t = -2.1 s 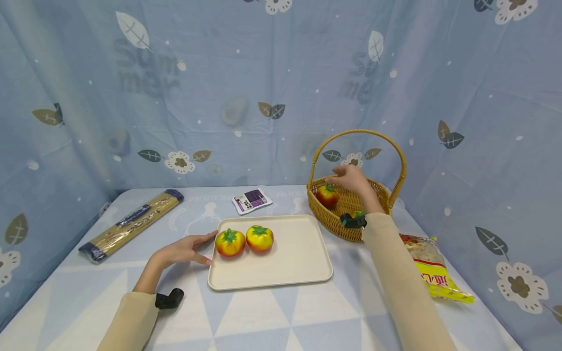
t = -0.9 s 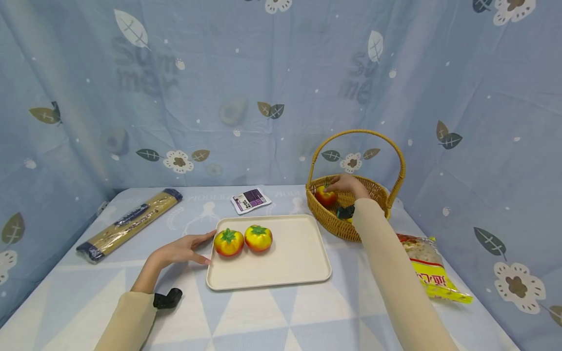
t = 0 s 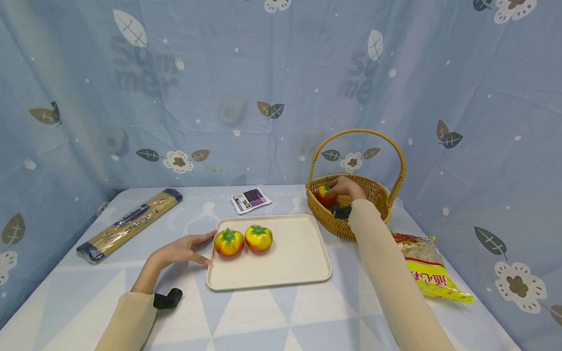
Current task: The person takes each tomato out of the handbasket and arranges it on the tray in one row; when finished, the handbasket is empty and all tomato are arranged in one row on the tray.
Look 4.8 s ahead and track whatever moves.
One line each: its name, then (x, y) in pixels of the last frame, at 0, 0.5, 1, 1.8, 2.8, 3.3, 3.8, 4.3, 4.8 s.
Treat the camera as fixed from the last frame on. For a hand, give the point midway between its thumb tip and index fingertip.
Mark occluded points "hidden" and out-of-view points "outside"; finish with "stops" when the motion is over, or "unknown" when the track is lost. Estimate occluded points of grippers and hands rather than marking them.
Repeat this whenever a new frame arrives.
red-yellow tomato with green stem: (326, 195) (326, 195) (329, 189) (325, 187) (320, 193) (314, 197) (308, 201) (302, 207) (295, 216)

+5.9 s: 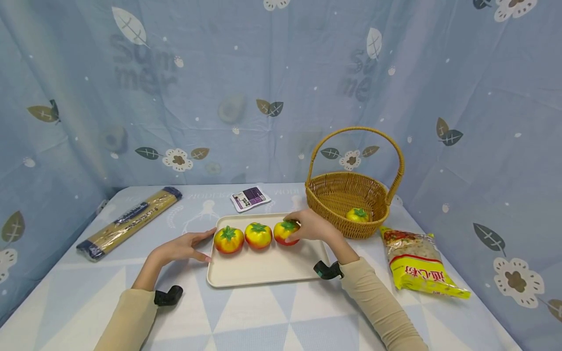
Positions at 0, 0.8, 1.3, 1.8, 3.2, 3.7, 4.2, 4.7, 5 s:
right hand: (283, 232) (281, 234) (281, 233) (282, 232) (294, 209) (315, 192) (332, 187) (337, 192) (343, 197)

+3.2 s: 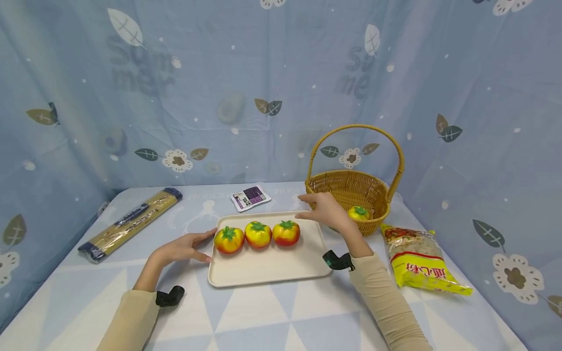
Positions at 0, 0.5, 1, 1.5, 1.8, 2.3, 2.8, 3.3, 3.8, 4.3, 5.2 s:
right hand: (294, 208) (315, 191) (332, 186) (337, 191) (343, 195) (346, 206) (350, 210) (352, 211) (351, 211) (353, 210) (356, 203)

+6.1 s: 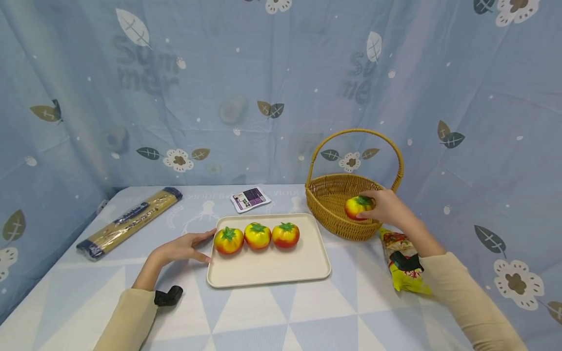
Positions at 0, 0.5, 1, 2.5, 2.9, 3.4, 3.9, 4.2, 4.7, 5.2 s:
red-yellow tomato with green stem: (358, 208) (356, 210) (348, 211) (322, 224) (317, 231) (313, 233) stops
right hand: (356, 205) (353, 207) (346, 210) (320, 223) (314, 229) (311, 231) stops

